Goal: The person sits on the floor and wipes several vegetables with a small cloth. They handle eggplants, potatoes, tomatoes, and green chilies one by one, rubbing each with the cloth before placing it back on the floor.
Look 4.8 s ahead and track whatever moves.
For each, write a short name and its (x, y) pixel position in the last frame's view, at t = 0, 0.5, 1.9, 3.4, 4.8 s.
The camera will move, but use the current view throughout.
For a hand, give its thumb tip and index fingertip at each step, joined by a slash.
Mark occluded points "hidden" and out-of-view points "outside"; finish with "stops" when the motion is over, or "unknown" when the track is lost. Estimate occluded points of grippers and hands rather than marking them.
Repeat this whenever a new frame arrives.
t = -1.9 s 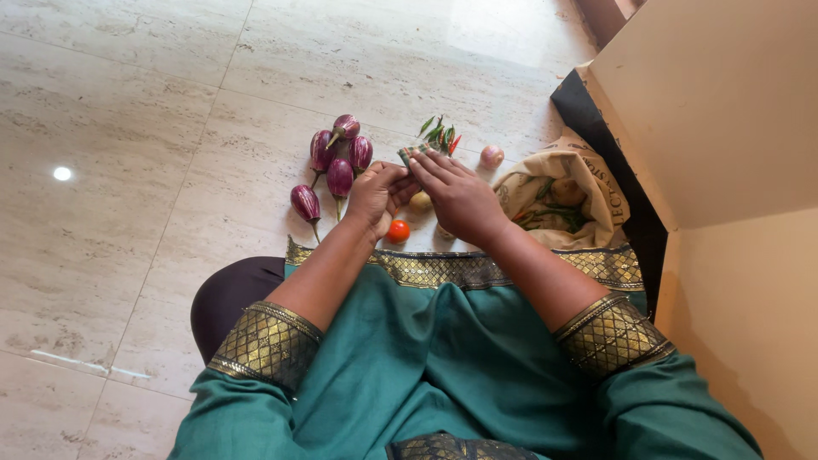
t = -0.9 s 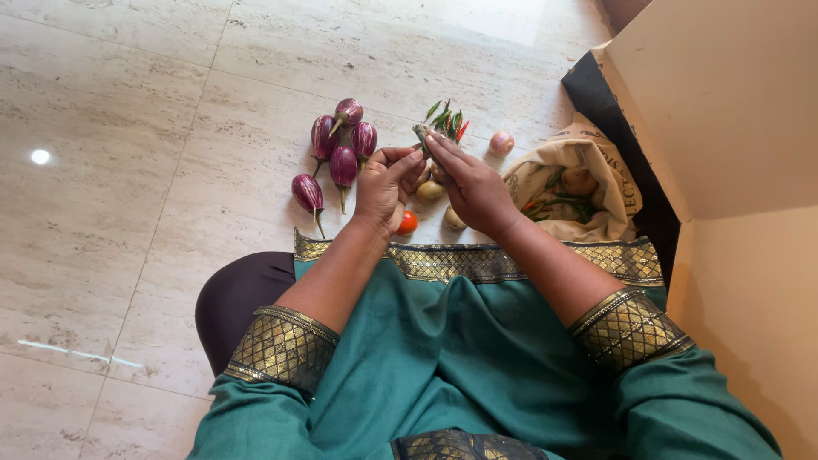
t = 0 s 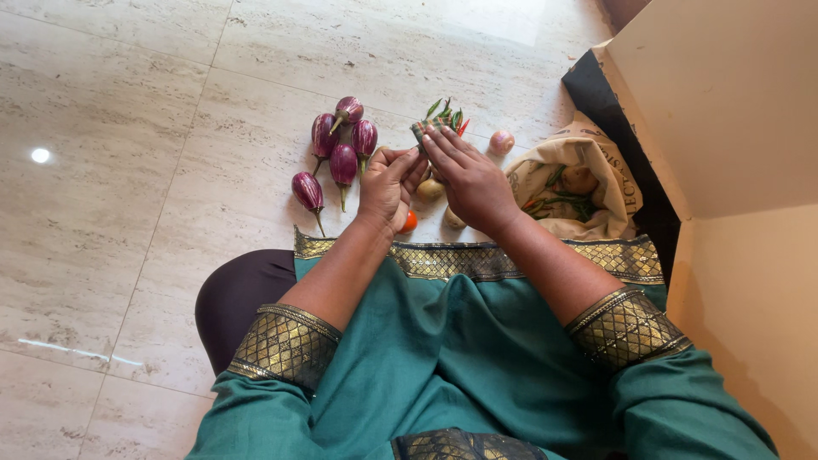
left hand: (411, 152)/(405, 153) (420, 155)/(424, 144) (410, 151)/(407, 161) stops

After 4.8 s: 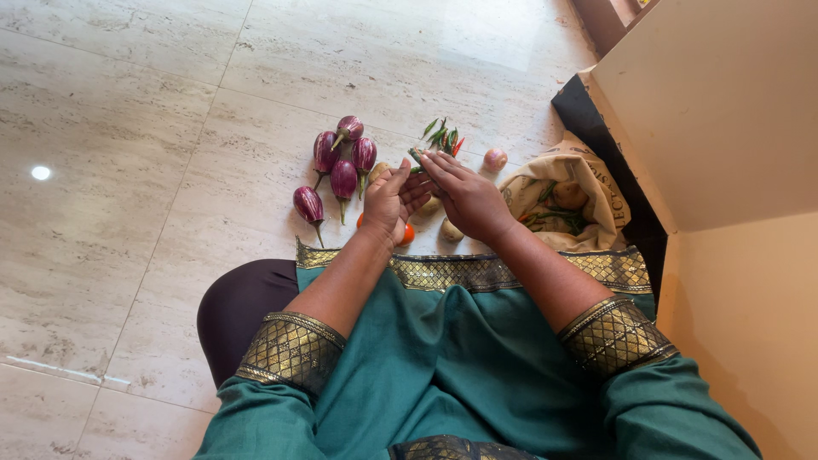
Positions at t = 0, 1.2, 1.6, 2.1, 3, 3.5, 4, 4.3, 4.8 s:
small checked cloth: (418, 156) (418, 160) (424, 162) (427, 165) (455, 162) (477, 154) (478, 154) (477, 155) (486, 143)
dark green chili: (417, 170) hidden (425, 172) (427, 172) (415, 168) (415, 145) (425, 128) (431, 126) (436, 125)
left hand: (403, 162)/(410, 171) (402, 169)/(409, 174) (415, 170)/(416, 180) (417, 172)/(416, 171) (398, 163)/(396, 164) (411, 157)/(404, 155) (415, 156)/(420, 146) (421, 159)/(427, 141) (497, 189)/(498, 186)
right hand: (437, 188)/(422, 155) (435, 197)/(415, 165) (442, 184)/(428, 160) (446, 181)/(429, 160) (465, 174)/(454, 163) (487, 164)/(478, 147) (483, 164)/(474, 149) (483, 162)/(474, 148) (494, 150)/(487, 132)

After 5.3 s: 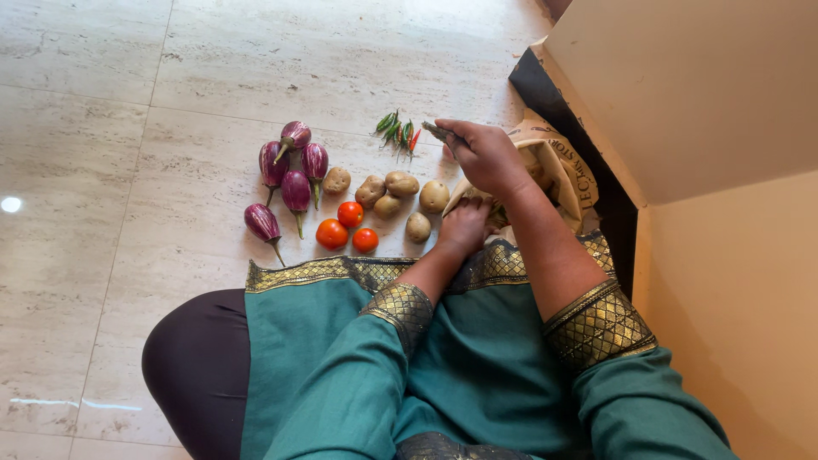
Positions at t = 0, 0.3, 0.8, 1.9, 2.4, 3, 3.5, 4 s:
small checked cloth: (438, 133) (437, 133) (440, 132) (415, 126) (380, 133) (370, 149) (369, 147) (377, 144)
light green chili: hidden hidden hidden hidden (369, 149) (365, 167) hidden hidden
left hand: (492, 228)/(491, 202) (480, 220)/(482, 213) (473, 211)/(475, 207) (398, 148)/(403, 142) (352, 164)/(360, 153) (360, 173)/(361, 160) (362, 169)/(361, 158) (363, 167)/(363, 159)
right hand: (448, 139)/(440, 121) (448, 139)/(440, 122) (451, 136)/(443, 121) (412, 160)/(392, 138) (395, 163)/(378, 134) (391, 185)/(371, 154) (385, 188)/(364, 160) (389, 185)/(369, 155)

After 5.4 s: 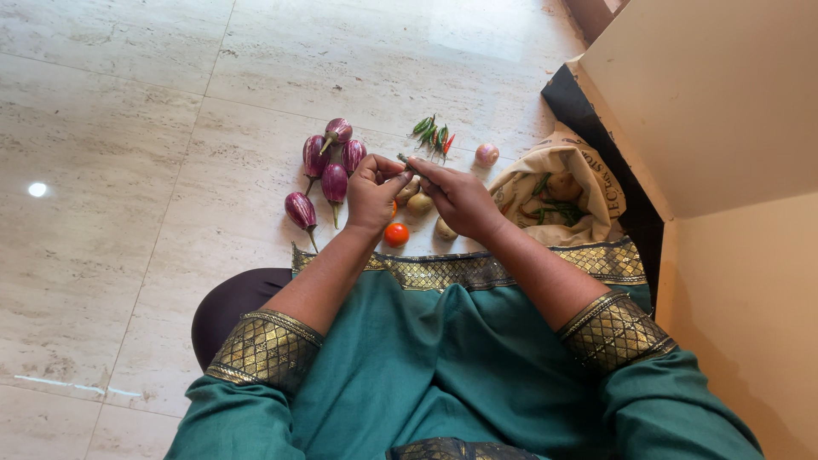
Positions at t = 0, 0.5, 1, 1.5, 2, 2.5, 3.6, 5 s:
left hand: (409, 174)/(399, 170) (405, 170)/(395, 168) (405, 174)/(396, 167) (396, 164)/(389, 162) (395, 167)/(388, 162) (396, 162)/(390, 160) (390, 163)/(386, 162) (397, 164)/(394, 163)

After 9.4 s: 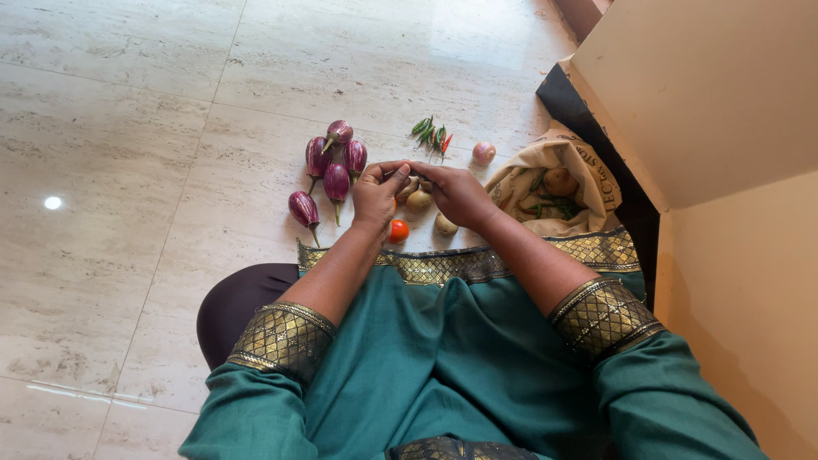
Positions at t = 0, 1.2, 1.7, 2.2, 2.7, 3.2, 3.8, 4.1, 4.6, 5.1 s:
small checked cloth: (415, 172) (462, 154) (469, 142) (466, 143) (474, 136) (498, 121) (493, 129) (483, 134) (449, 157) (434, 159)
light green chili: (413, 176) (400, 168) (415, 136) (422, 129) (425, 130) stops
orange-green chili: hidden hidden hidden hidden hidden hidden hidden (487, 188) (452, 178) (418, 168)
left hand: (406, 168)/(404, 163) (390, 162)/(392, 157) (417, 156)/(417, 148) (416, 160)/(409, 148) (437, 148)/(434, 141) (495, 233)/(492, 234) (499, 216)/(496, 217) (469, 192)/(470, 175) (426, 173)/(428, 176) (411, 170)/(413, 171)
right hand: (429, 185)/(410, 160) (465, 158)/(452, 143) (475, 147)/(463, 131) (469, 147)/(459, 130) (481, 139)/(470, 120) (511, 127)/(500, 104) (505, 130)/(492, 112) (496, 136)/(479, 118) (444, 185)/(424, 164) (445, 179)/(421, 159)

